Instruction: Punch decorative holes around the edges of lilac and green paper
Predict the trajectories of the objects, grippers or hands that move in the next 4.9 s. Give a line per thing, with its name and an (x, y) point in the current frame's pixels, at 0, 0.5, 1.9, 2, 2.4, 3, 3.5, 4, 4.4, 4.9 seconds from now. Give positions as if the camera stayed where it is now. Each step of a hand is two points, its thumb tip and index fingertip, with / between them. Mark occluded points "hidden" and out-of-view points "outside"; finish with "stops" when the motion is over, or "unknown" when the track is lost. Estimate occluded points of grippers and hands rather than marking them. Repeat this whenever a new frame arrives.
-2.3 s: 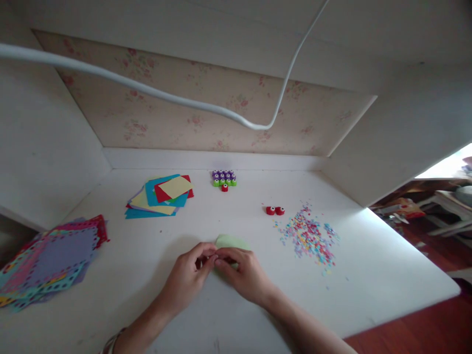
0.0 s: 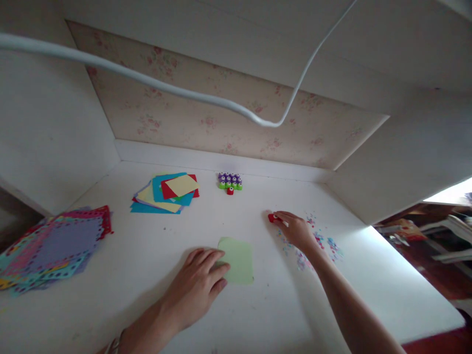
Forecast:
red craft punch: (230, 191) (230, 191) (212, 252) (212, 253) (213, 254) (213, 255) (217, 260) stops
left hand: (225, 280)/(232, 270) (224, 279)/(233, 260) (210, 257)/(214, 247) (210, 257)/(214, 247) (209, 259)/(215, 249) (210, 259)/(215, 249) (218, 266)/(222, 255) (215, 269)/(222, 260) stops
right hand: (276, 220)/(271, 215) (238, 201)/(237, 195) (245, 246)/(243, 246) (246, 243)/(245, 243) (243, 242)/(242, 240) (243, 242)/(241, 242) (239, 256)/(234, 243) (237, 260)/(230, 251) stops

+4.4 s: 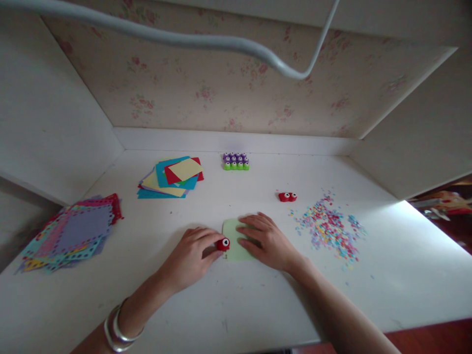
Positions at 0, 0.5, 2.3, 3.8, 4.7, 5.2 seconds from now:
light green paper square: (235, 242) (235, 242) (235, 242) (243, 246) (253, 246) (254, 245)
right hand: (243, 242)/(236, 232) (243, 242)/(236, 232) (243, 243)/(237, 233) (245, 236)/(241, 222) (252, 237)/(247, 215) (254, 231)/(250, 214)

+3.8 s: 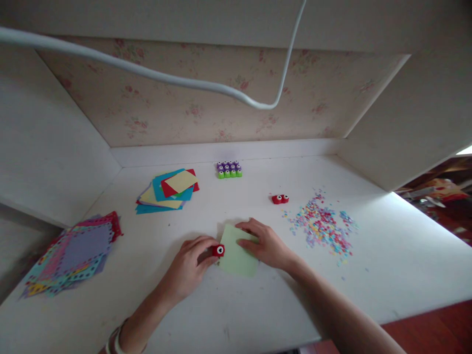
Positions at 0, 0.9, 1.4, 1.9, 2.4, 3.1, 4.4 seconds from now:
light green paper square: (238, 251) (245, 249) (246, 248) (246, 246) (252, 241) (252, 244) (238, 242)
red craft punch: (218, 251) (219, 247) (219, 248) (219, 250) (204, 238) (205, 236) (212, 242)
left hand: (216, 255)/(219, 245) (218, 252)/(221, 241) (218, 254)/(221, 242) (218, 257)/(220, 244) (204, 244)/(205, 233) (201, 237)/(205, 231) (211, 244)/(215, 236)
right hand: (240, 241)/(235, 228) (245, 241)/(240, 221) (246, 235)/(243, 219) (248, 234)/(245, 218) (254, 229)/(250, 212) (252, 229)/(248, 217) (224, 247)/(216, 247)

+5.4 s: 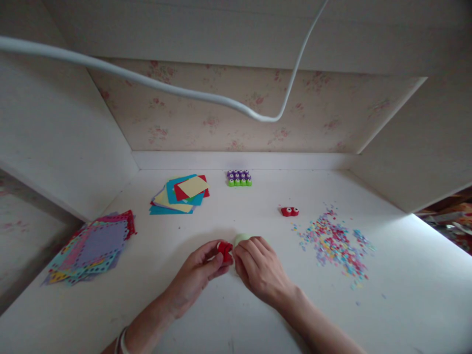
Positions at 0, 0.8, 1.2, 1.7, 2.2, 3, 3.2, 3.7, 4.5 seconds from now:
light green paper square: (241, 239) (241, 239) (241, 239) (241, 239) (241, 239) (241, 239) (241, 239) (241, 239) (254, 259)
red craft punch: (225, 252) (228, 253) (237, 262) (305, 211) stops
green craft punch: (249, 182) (249, 182) (249, 182) (249, 182) (249, 182) (250, 185) (232, 222) (229, 250) (229, 250)
left hand: (224, 251)/(229, 245) (227, 259)/(229, 239) (229, 262)/(227, 244) (226, 263)/(230, 263) (226, 264)/(231, 268) (217, 256)/(224, 258) (218, 254)/(225, 248) (225, 256)/(231, 245) (223, 252)/(227, 243)
right hand: (236, 258)/(233, 257) (298, 228)/(290, 223) (241, 262)/(235, 257) (305, 210)/(306, 208) (306, 209)/(303, 205) (250, 186)/(247, 184) (239, 219)/(234, 214) (255, 246)/(251, 231) (256, 244)/(256, 246)

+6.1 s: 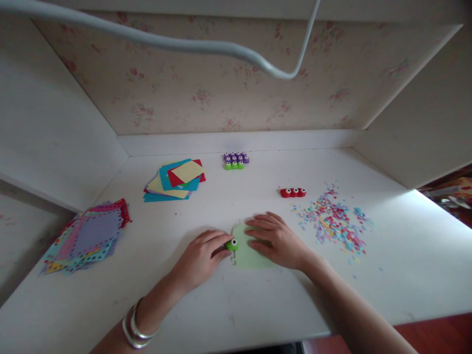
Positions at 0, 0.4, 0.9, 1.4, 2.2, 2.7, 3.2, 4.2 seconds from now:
left hand: (232, 250)/(236, 239) (231, 250)/(236, 239) (230, 250)/(236, 239) (230, 251)/(235, 239) (231, 244)/(233, 234) (236, 240)/(237, 245) (238, 243)/(231, 244) (223, 249)/(223, 227)
right hand: (253, 245)/(244, 236) (252, 244)/(243, 236) (252, 244)/(243, 236) (251, 244)/(243, 236) (252, 245)/(244, 236) (252, 245)/(244, 235) (252, 246)/(244, 237) (240, 248)/(231, 230)

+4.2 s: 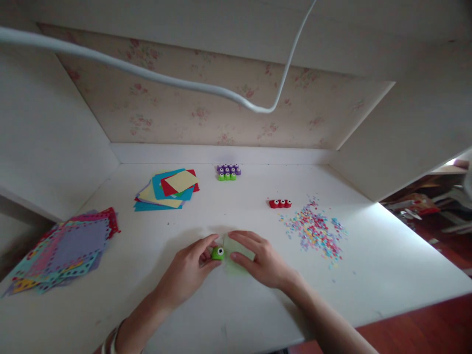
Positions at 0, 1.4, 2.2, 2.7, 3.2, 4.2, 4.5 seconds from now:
light green paper square: (237, 256) (237, 256) (237, 256) (237, 256) (244, 255) stops
green craft punch: (218, 254) (286, 196) stops
green craft punch: (233, 177) (233, 177) (224, 198) (219, 240) (219, 241) (221, 245) (221, 245)
left hand: (217, 257)/(218, 235) (222, 260)/(228, 261) (212, 246)/(220, 239) (216, 247)/(221, 233) (213, 244)/(221, 232) (216, 248)/(223, 238) (215, 248)/(222, 239)
right hand: (234, 255)/(226, 238) (279, 183)/(280, 183) (228, 200)/(224, 191) (238, 241)/(235, 222) (246, 238)/(245, 238) (243, 240)/(240, 240) (244, 240)/(240, 240)

